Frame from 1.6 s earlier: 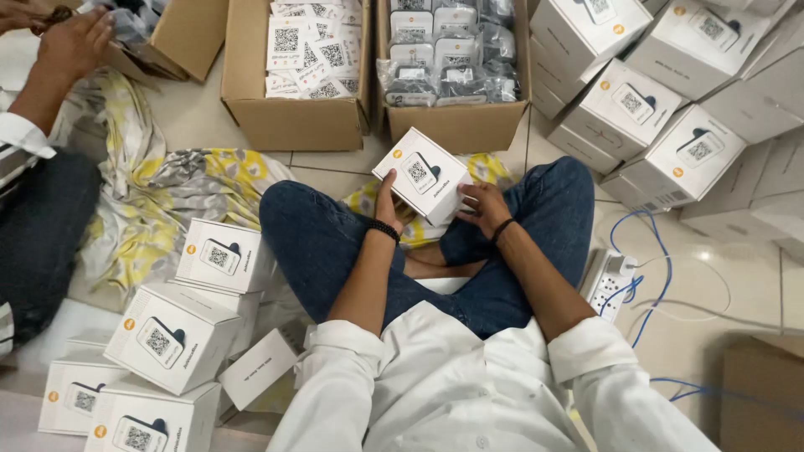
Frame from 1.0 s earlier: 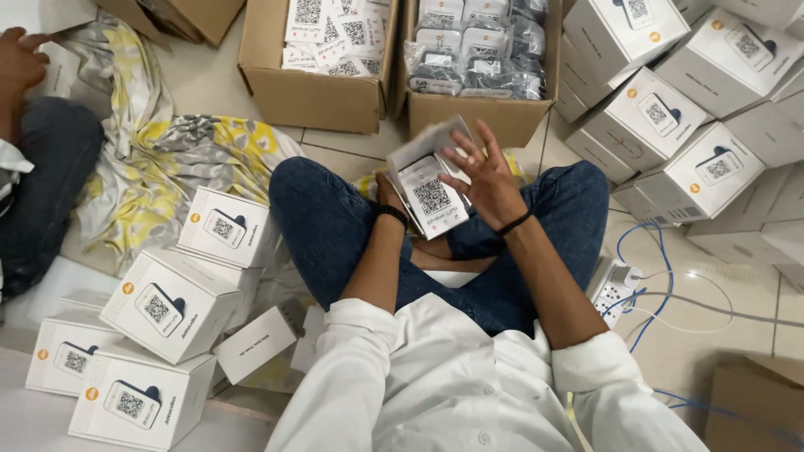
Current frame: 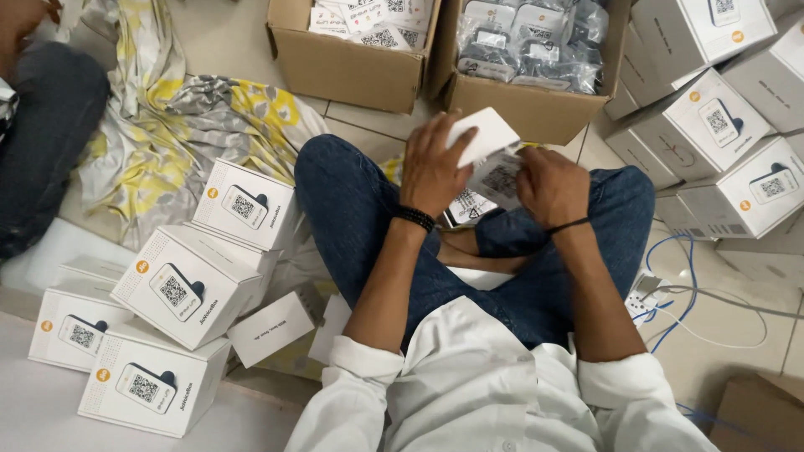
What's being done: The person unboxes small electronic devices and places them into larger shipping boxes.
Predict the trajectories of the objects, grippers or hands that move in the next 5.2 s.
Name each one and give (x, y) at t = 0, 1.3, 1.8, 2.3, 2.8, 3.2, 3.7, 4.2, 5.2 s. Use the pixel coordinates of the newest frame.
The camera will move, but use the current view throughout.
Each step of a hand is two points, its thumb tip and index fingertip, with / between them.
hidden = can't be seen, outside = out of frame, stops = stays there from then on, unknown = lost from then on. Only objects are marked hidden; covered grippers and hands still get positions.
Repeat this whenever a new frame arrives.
white product box with QR picture: (475, 176) (450, 168) (448, 167) (455, 180) (477, 175) (477, 175) (477, 175) (477, 175) (472, 182)
plastic-wrapped QR device: (465, 205) (460, 196) (467, 203) (551, 44) (502, 106) (536, 45) (503, 54) (497, 48) (497, 48)
left hand: (469, 166)/(475, 126) (429, 128)/(411, 130) (427, 130)/(406, 124) (427, 119)/(368, 99) (494, 146)/(473, 113) (519, 89)/outside (501, 37)/outside (456, 59)/(423, 22) (441, 175)/(429, 171)
right hand: (519, 172)/(518, 161) (447, 171)/(462, 146) (463, 186)/(464, 165) (603, 14)/(609, 23) (547, 130)/(536, 99) (535, 85)/(543, 54) (535, 51)/(544, 18) (527, 153)/(527, 142) (499, 146)/(487, 148)

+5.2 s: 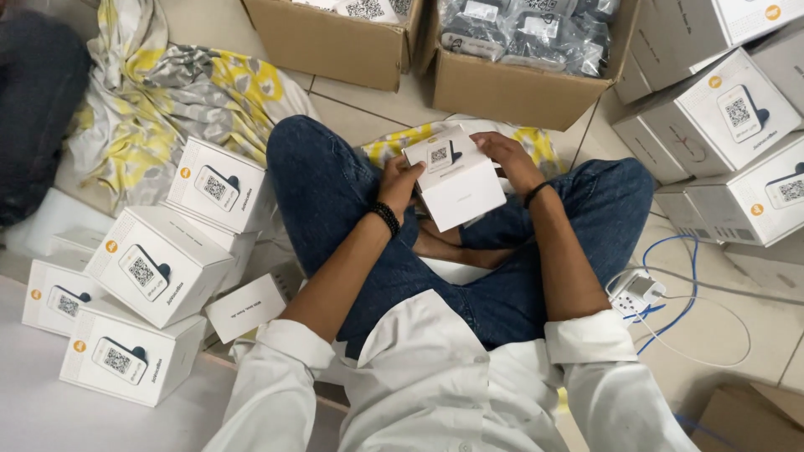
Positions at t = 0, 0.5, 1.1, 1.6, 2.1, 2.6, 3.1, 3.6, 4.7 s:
white product box with QR picture: (452, 176) (455, 179) (456, 185) (456, 175) (456, 172) (454, 176) (454, 153) (467, 150) (458, 148)
left hand: (422, 166)/(412, 160) (418, 155)/(422, 160) (429, 174)/(421, 170) (398, 157)/(403, 156) (404, 155)/(409, 154) (436, 177)/(421, 160) (436, 150)/(421, 145) (426, 145)/(434, 149) (438, 163)/(420, 143)
right hand: (481, 141)/(471, 141) (482, 147)/(473, 142) (480, 174)/(483, 158) (496, 145)/(484, 136) (493, 147)/(481, 135) (481, 170)/(486, 138) (478, 152)/(488, 140) (511, 140)/(508, 133) (485, 146)/(488, 130)

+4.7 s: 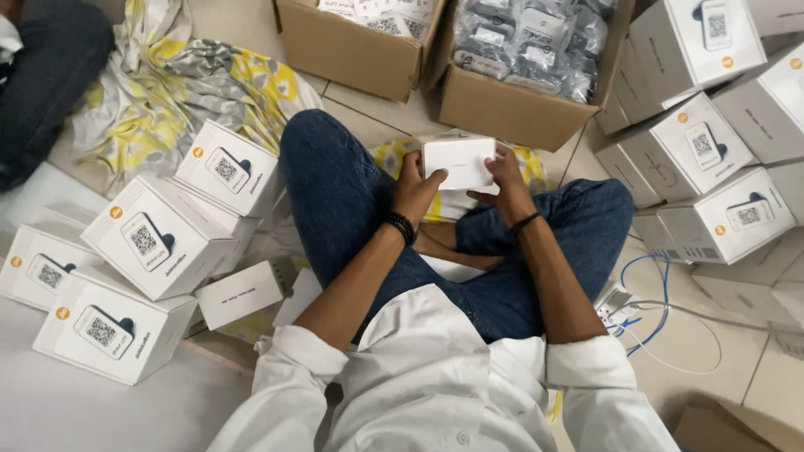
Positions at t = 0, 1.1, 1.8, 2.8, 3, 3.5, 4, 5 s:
white product box with QR picture: (459, 164) (214, 188) stops
white product box with QR picture: (695, 45) hidden (688, 71) (613, 113) (512, 136) (487, 171) (494, 173) (503, 173)
left hand: (443, 172)/(425, 155) (340, 180)/(322, 151) (623, 181)/(634, 154) (521, 152)/(506, 129) (470, 147)/(460, 148) (450, 145)/(460, 159) (463, 156)/(458, 151) (460, 146)/(455, 151)
right hand: (488, 159)/(489, 147) (337, 123)/(328, 107) (661, 78)/(694, 72) (547, 159)/(599, 114) (472, 183)/(513, 134) (485, 200)/(464, 163) (480, 186)/(505, 160) (523, 167)/(524, 178)

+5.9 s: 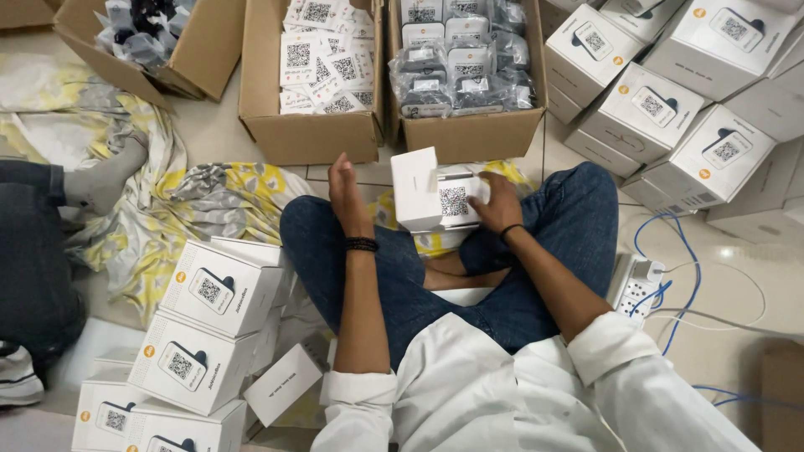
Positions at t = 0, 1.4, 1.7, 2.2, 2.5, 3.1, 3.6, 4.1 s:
white product box with QR picture: (442, 197) (422, 204) (415, 196) (428, 200) (431, 202) (431, 211) (431, 211) (435, 201)
plastic-wrapped QR device: (459, 201) (459, 201) (452, 200) (441, 199) (446, 203) (450, 201) (454, 184) (503, 103)
left hand: (342, 166)/(343, 156) (405, 190)/(375, 161) (459, 185)/(452, 156) (431, 207)/(415, 187) (422, 197)/(414, 189) (433, 195)/(419, 180) (426, 179)/(424, 168) (427, 169)/(433, 160)
right hand: (469, 198)/(483, 172) (415, 140)/(402, 119) (476, 176)/(473, 171) (462, 205)/(469, 171) (466, 206)/(474, 175) (468, 201)/(472, 178) (482, 168)/(469, 170) (530, 108)/(529, 91)

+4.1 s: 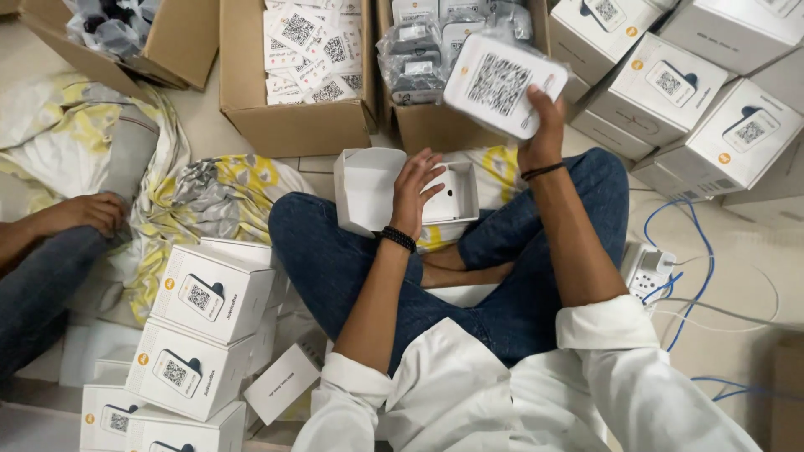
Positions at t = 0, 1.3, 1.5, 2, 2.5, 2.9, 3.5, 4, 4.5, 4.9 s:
white product box with QR picture: (433, 193) (421, 194) (420, 196) (418, 188) (428, 190) (436, 185) (442, 183) (453, 187) stops
plastic-wrapped QR device: (502, 85) (455, 49) (455, 50) (467, 39) stops
left hand: (421, 162)/(429, 151) (422, 172)/(428, 162) (422, 172)/(427, 162) (354, 152)/(342, 135) (370, 163)/(351, 151) (375, 127)/(402, 127) (416, 150)/(419, 151) (432, 167)/(423, 161) (433, 171)/(426, 163) (450, 177)/(437, 160)
right hand: (532, 91)/(533, 70) (443, 44)/(425, 36) (456, 57)/(432, 25) (464, 125)/(450, 110) (444, 201)/(431, 180) (441, 220)/(433, 210) (459, 220)/(459, 204) (522, 173)/(519, 159) (472, 200)/(495, 154) (483, 191)/(501, 150)

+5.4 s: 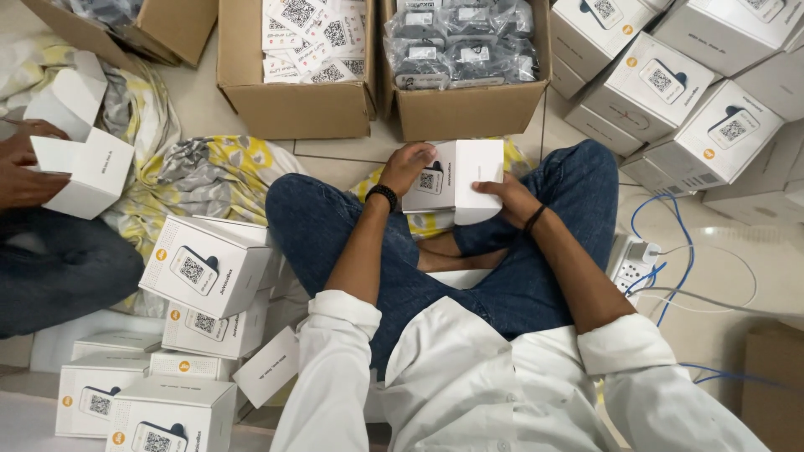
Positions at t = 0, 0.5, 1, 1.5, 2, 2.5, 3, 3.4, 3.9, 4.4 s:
white product box with QR picture: (452, 180) (443, 179) (453, 178) (449, 186) (444, 190) (441, 189) (427, 180) (424, 170) (411, 166) (412, 169)
left hand: (435, 152)/(433, 150) (429, 162)/(419, 152) (457, 169)/(442, 144) (453, 174)/(427, 159) (435, 158)/(438, 167) (433, 146)/(428, 170) (402, 139)/(396, 124) (377, 153)/(366, 166) (355, 138)/(377, 138) (363, 140)/(377, 148)
right hand: (474, 187)/(473, 172) (480, 188)/(481, 160) (479, 172)/(488, 162) (471, 180)/(490, 154) (468, 180)/(476, 174) (461, 190)/(456, 174) (442, 193)/(441, 198) (470, 188)/(475, 176) (467, 141)/(442, 142) (462, 141)/(444, 142)

